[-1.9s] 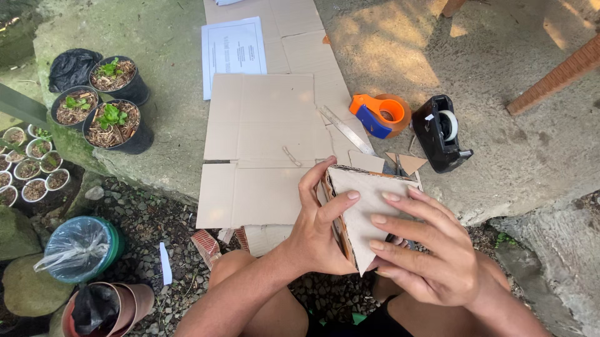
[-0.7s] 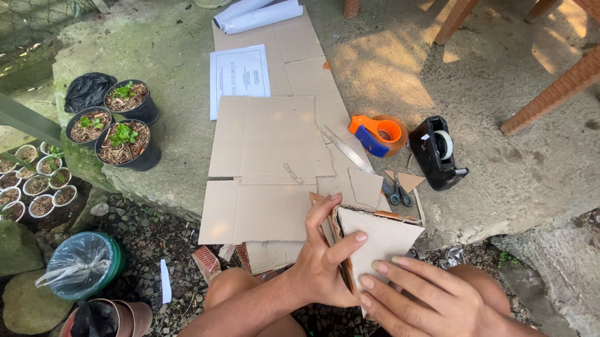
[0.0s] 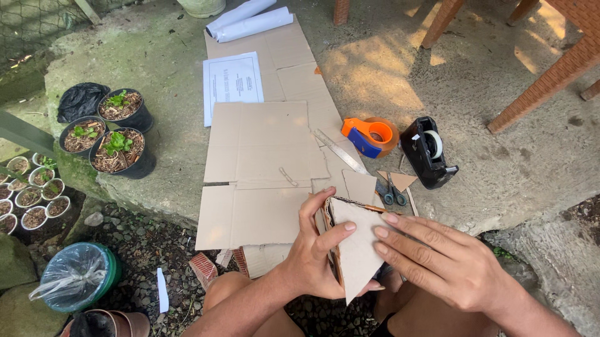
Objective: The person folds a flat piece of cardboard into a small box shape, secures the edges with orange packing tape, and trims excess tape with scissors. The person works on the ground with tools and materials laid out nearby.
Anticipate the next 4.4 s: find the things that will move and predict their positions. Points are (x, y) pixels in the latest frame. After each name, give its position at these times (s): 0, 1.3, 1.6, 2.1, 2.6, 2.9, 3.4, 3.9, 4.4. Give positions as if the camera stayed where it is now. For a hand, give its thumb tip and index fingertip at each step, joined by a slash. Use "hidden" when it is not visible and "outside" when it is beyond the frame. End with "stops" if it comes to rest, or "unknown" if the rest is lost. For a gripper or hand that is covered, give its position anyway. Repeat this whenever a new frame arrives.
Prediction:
triangular cardboard box: (356, 242) (360, 238) (355, 244) (359, 247) (356, 242) (355, 239) (353, 219) (353, 219) (357, 251)
left hand: (375, 288)/(351, 227) (375, 288)/(325, 196) (375, 290)/(332, 217) (369, 286)/(346, 227) (369, 286)/(349, 227) (371, 286)/(343, 222) (378, 277)/(347, 204) (379, 279)/(350, 207) (362, 325)/(344, 233)
right hand: (396, 269)/(378, 238) (359, 215)/(354, 194) (351, 221)/(355, 207) (360, 309)/(357, 272) (365, 293)/(364, 255) (432, 249)/(435, 224) (372, 251)/(370, 228) (375, 250)/(373, 226) (381, 287)/(382, 257)

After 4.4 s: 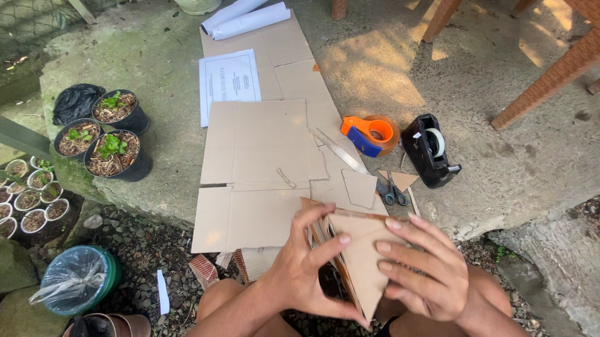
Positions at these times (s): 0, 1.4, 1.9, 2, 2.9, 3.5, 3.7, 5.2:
triangular cardboard box: (358, 255) (359, 214) (366, 238) (366, 242) (358, 230) (359, 226) (358, 224) (358, 238)
left hand: (363, 329)/(344, 238) (367, 271)/(344, 198) (374, 292)/(350, 216) (373, 295)/(347, 220) (366, 285)/(353, 223) (366, 283)/(355, 224) (368, 281)/(357, 228) (357, 293)/(355, 235)
right hand: (383, 292)/(384, 261) (380, 251)/(384, 221) (391, 279)/(393, 245) (391, 283)/(392, 249) (382, 282)/(383, 254) (368, 290)/(367, 268) (368, 289)/(367, 266) (373, 284)/(398, 233)

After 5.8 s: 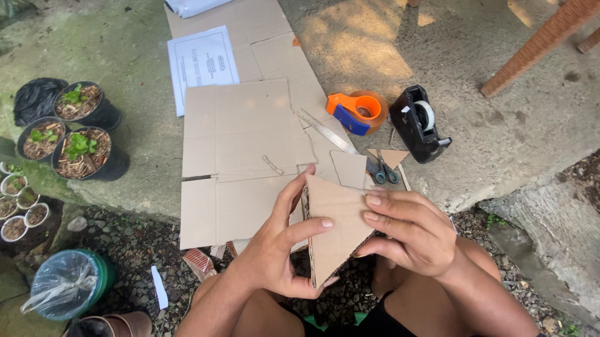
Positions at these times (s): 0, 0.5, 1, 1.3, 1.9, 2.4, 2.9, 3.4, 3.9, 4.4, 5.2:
triangular cardboard box: (336, 223) (321, 225) (317, 218) (318, 229) (323, 226) (328, 195) (320, 190) (331, 189) (333, 190) (338, 188) (350, 184)
left hand: (330, 279)/(330, 223) (335, 272)/(317, 217) (326, 268)/(329, 213) (317, 275)/(329, 228) (322, 262)/(325, 222) (327, 216)/(312, 180) (317, 211)/(307, 173) (322, 215)/(309, 183) (315, 201)/(307, 166) (315, 200)/(318, 173) (334, 208)/(316, 162)
right hand: (358, 253)/(368, 212) (343, 256)/(355, 232) (332, 258)/(333, 245) (327, 277)/(329, 264) (345, 267)/(349, 250) (366, 205)/(364, 188) (357, 196)/(358, 182) (373, 197)/(375, 182) (371, 202)/(371, 190) (373, 201)/(372, 188) (379, 201)/(395, 172)

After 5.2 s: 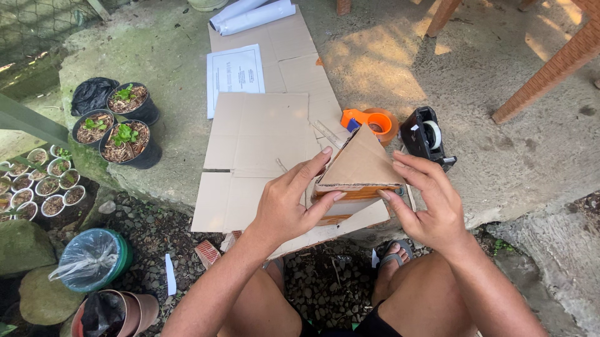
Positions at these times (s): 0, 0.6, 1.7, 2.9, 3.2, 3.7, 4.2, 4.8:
triangular cardboard box: (356, 174) (361, 178) (360, 276) (366, 276) (364, 275) (363, 298) (361, 298) (362, 289)
left hand: (340, 196)/(328, 151) (344, 205)/(330, 170) (339, 316)/(335, 277) (326, 336)/(366, 229) outside/(340, 223) outside/(313, 269) outside/(309, 272) outside/(316, 267)
right hand: (382, 193)/(397, 166) (389, 197)/(398, 177) (391, 327)/(403, 311) (398, 314)/(408, 295) (405, 292)/(404, 269) (403, 294)/(387, 277) (401, 296)/(378, 275) (394, 286)/(376, 263)

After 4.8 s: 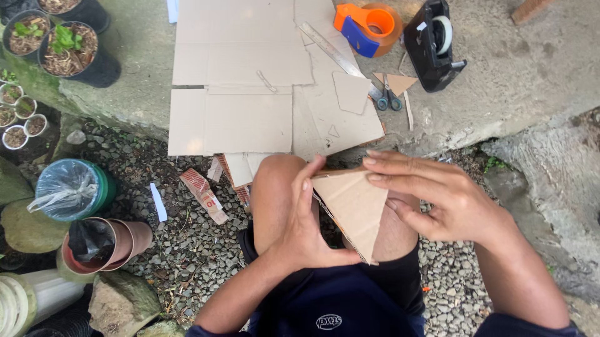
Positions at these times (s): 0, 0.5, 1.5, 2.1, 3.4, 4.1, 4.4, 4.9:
orange and blue packing tape dispenser: (367, 29) (367, 29) (367, 29) (367, 29) (366, 12) (544, 247) (468, 333) outside
left hand: (366, 258)/(306, 183) (363, 250)/(339, 189) (364, 251)/(338, 194) (368, 292)/(308, 208) (243, 216)/(222, 185) (284, 322)/(319, 316) outside/(361, 301) (342, 326)/(345, 326)
right hand: (391, 200)/(374, 177) (375, 262)/(367, 243) (377, 258)/(367, 242) (438, 204)/(439, 183) (375, 41)/(387, 34) (542, 301)/(549, 242) outside/(481, 301) outside/(439, 302)

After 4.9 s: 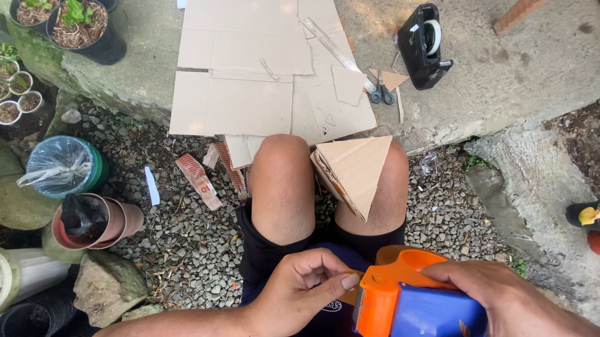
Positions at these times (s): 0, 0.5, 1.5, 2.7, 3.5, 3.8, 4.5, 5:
triangular cardboard box: (352, 172) (352, 172) (352, 172) (366, 158) (376, 174) (369, 173) (368, 172) (363, 169)
orange and blue packing tape dispenser: (418, 300) (498, 256) (451, 178) (440, 167) (453, 163) (459, 161) (476, 174) (451, 143)
left hand: (347, 281)/(349, 282) (317, 220)/(316, 222) (321, 177)/(321, 178) (339, 171)/(338, 144) (371, 231)/(439, 129) (352, 220)/(432, 145) (366, 220)/(405, 179) (356, 217)/(391, 190)
right hand: (447, 335)/(432, 270) (502, 306)/(501, 227) (459, 228)/(458, 179) (450, 215)/(445, 170) (454, 219)/(436, 165) (454, 223)/(437, 164) (476, 241)/(462, 177) (467, 218)/(460, 182)

